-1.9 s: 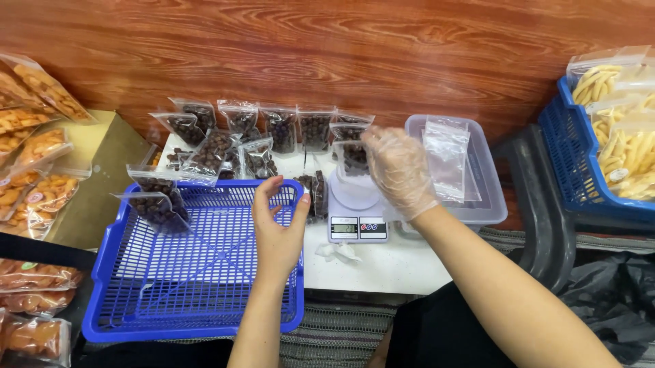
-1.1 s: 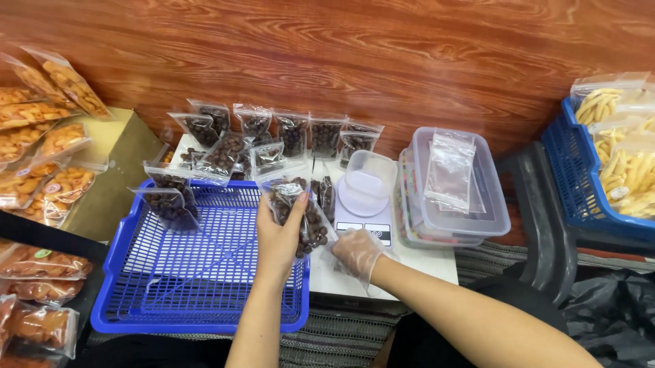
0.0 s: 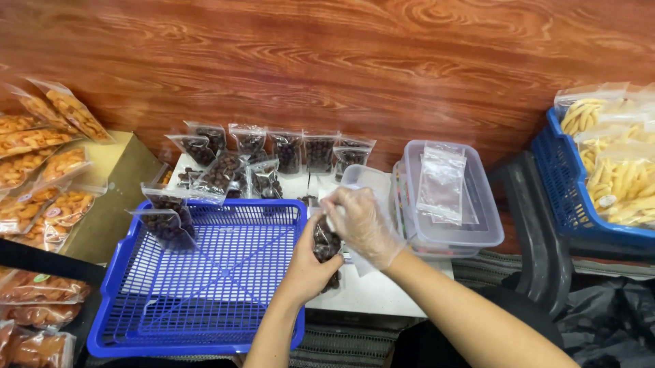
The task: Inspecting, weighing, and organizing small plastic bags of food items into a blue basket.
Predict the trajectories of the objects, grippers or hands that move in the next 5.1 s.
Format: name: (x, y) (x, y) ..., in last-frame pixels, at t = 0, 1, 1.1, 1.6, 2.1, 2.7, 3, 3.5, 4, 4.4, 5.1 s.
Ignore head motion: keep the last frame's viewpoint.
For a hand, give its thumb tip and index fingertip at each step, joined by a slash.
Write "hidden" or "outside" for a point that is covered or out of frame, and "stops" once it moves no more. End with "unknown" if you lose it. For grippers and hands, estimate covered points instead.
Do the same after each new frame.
clear zip bag of dark brown snacks: (326, 245) (312, 239) (313, 240) (316, 249) (321, 258) (302, 252) (298, 246) (301, 249) (301, 251) (311, 249) (316, 250)
crumpled white tissue: (329, 208) (317, 216) (312, 219) (323, 208) (319, 212) (301, 244) (290, 250) (299, 237) (304, 216) (313, 205) (317, 206)
left hand: (339, 255)/(326, 208) (295, 217)/(292, 199) (287, 214)/(308, 195) (280, 218)/(319, 199) (296, 216)/(330, 210) (277, 216)/(300, 207) (271, 216)/(291, 197) (269, 218)/(310, 209) (269, 217)/(312, 203) (325, 254)/(313, 207) (323, 255)/(315, 208)
right hand: (323, 199)/(329, 207) (315, 220)/(319, 220) (310, 230)/(313, 227) (320, 210)/(324, 213) (318, 212)/(323, 214) (302, 241)/(309, 243) (289, 254)/(299, 262) (300, 239)/(316, 246) (311, 221)/(318, 226) (315, 212)/(322, 218) (316, 209)/(321, 213)

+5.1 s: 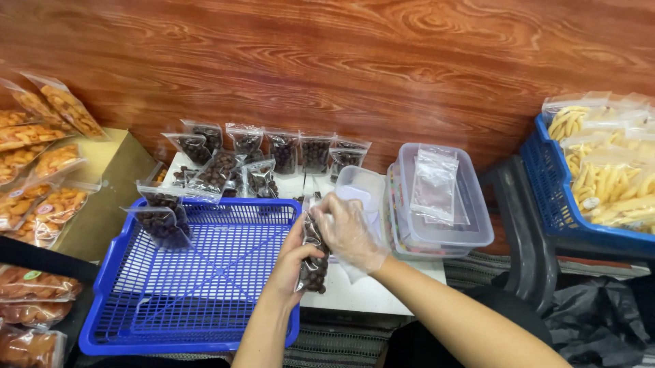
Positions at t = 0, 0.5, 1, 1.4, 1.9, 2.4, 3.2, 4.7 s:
clear zip bag of dark brown snacks: (313, 250) (301, 241) (304, 238) (321, 229) (315, 205) (191, 259) hidden (150, 245)
crumpled white tissue: (315, 206) (333, 199) (336, 276) stops
clear zip bag of dark brown snacks: hidden hidden hidden hidden hidden (303, 219) (303, 219) (247, 151)
left hand: (320, 255)/(313, 209) (305, 263)/(297, 204) (322, 229)/(275, 197) (344, 247)/(300, 195) (301, 217)/(273, 147) (92, 155)/(84, 152) (118, 150)/(113, 143) (256, 173)/(186, 121)
right hand: (314, 210)/(319, 214) (334, 211)/(340, 212) (327, 220)/(327, 221) (333, 203)/(338, 221) (341, 186)/(338, 186) (198, 251)/(195, 251) (153, 242)/(172, 236) (277, 120)/(276, 129)

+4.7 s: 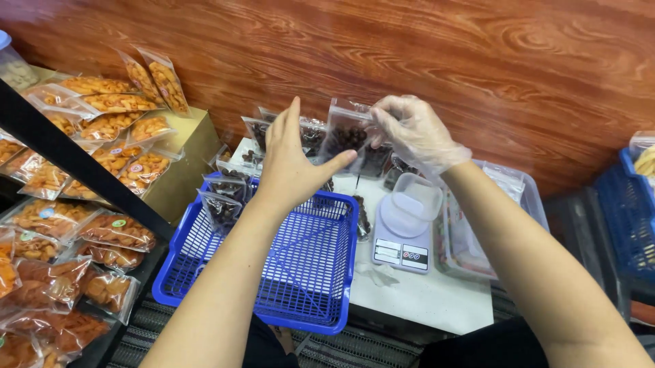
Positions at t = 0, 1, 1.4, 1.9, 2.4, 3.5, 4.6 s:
crumpled white tissue: (381, 276) (385, 220) (401, 172) (381, 184) (391, 170) (365, 195) (349, 224)
clear zip bag of dark brown snacks: (348, 135) (356, 183) (392, 208) (386, 215) (378, 203) (369, 212) (366, 189)
left hand: (355, 155)/(295, 101) (363, 171)/(358, 154) (394, 220)/(399, 176) (378, 189)/(402, 169) (381, 171)/(399, 178) (369, 158)/(384, 180) (360, 159)/(374, 162)
right hand: (373, 112)/(368, 120) (379, 232)/(387, 222) (400, 174)/(406, 177) (381, 194)/(385, 197) (388, 182)/(391, 187) (355, 207)/(369, 211) (351, 237)/(359, 241)

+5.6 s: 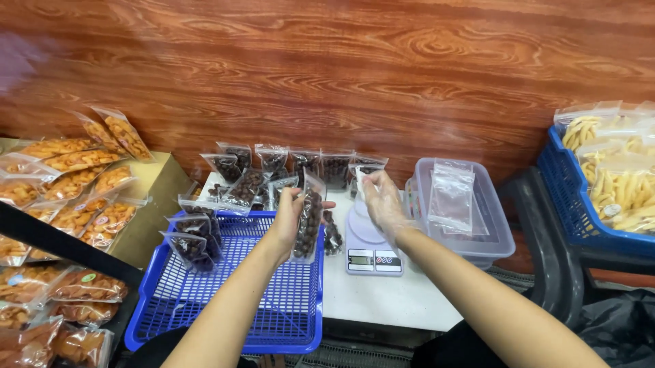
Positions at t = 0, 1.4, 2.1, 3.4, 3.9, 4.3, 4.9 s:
crumpled white tissue: (361, 181) (337, 193) (337, 266) (343, 282) stops
clear zip bag of dark brown snacks: (308, 217) (329, 245) (317, 211) (373, 210) (373, 210) (370, 198) (343, 196)
left hand: (299, 188)/(327, 198) (349, 206)/(350, 207) (329, 220)/(325, 206) (321, 257)/(314, 226) (318, 256)/(313, 225) (325, 237)/(315, 198) (338, 197)/(339, 218)
right hand: (366, 183)/(365, 185) (335, 195)/(343, 201) (345, 244)/(343, 243) (395, 198)/(393, 189) (372, 209)/(377, 204) (378, 192)/(382, 196) (338, 216)/(340, 198)

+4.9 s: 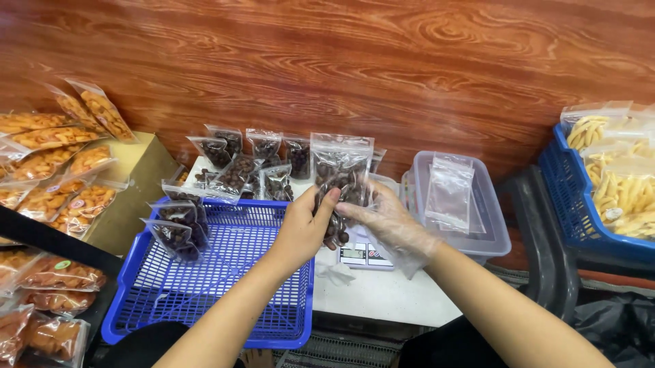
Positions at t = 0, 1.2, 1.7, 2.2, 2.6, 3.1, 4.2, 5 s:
clear zip bag of dark brown snacks: (341, 187) (353, 186) (359, 195) (340, 204) (285, 208) (162, 262) (136, 289) hidden
left hand: (335, 188)/(335, 210) (358, 208)/(350, 209) (358, 218)/(357, 212) (344, 244)/(340, 231) (249, 194)/(229, 151) (171, 156)/(163, 145) (186, 164)/(173, 149) (197, 166)/(187, 152)
right hand: (335, 208)/(337, 189) (349, 185)/(344, 203) (364, 180)/(359, 185) (352, 183)/(351, 183) (324, 200)/(320, 202) (160, 251)/(169, 250) (229, 195)/(230, 190) (167, 288)/(164, 276)

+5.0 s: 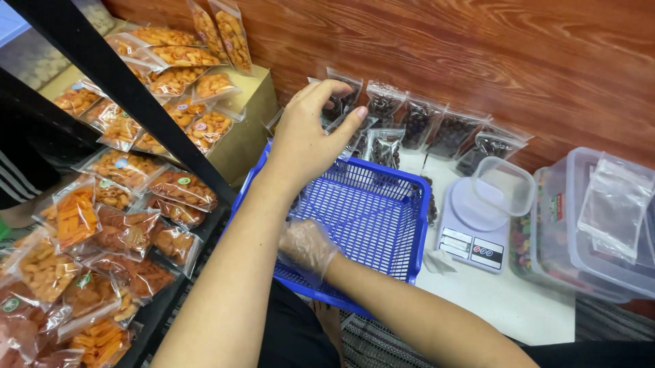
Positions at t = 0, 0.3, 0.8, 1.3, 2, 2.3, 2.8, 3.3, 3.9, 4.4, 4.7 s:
clear zip bag of dark brown snacks: hidden hidden hidden hidden hidden (295, 210) (312, 198) stops
clear zip bag of dark brown snacks: (431, 199) (431, 199) (431, 199) (431, 199) (431, 199) (431, 199) (431, 199) (428, 193) (455, 137) (520, 179) (509, 218)
left hand: (362, 112)/(353, 92) (369, 111)/(358, 93) (370, 115)/(360, 96) (369, 115)/(359, 100) (366, 117)/(358, 102) (364, 116)/(357, 98) (368, 117)/(359, 96) (375, 128)/(369, 111) (402, 140)/(392, 109) (511, 191)/(497, 188) (499, 192)/(474, 190)
right hand: (277, 229)/(275, 216) (281, 219)/(279, 214) (287, 208)/(284, 203) (294, 203)/(291, 208) (285, 210)/(290, 210) (285, 213)/(284, 208) (430, 159)/(417, 157) (425, 188)/(429, 173) (464, 116)/(463, 116) (494, 196)/(494, 165) (495, 205)/(484, 169)

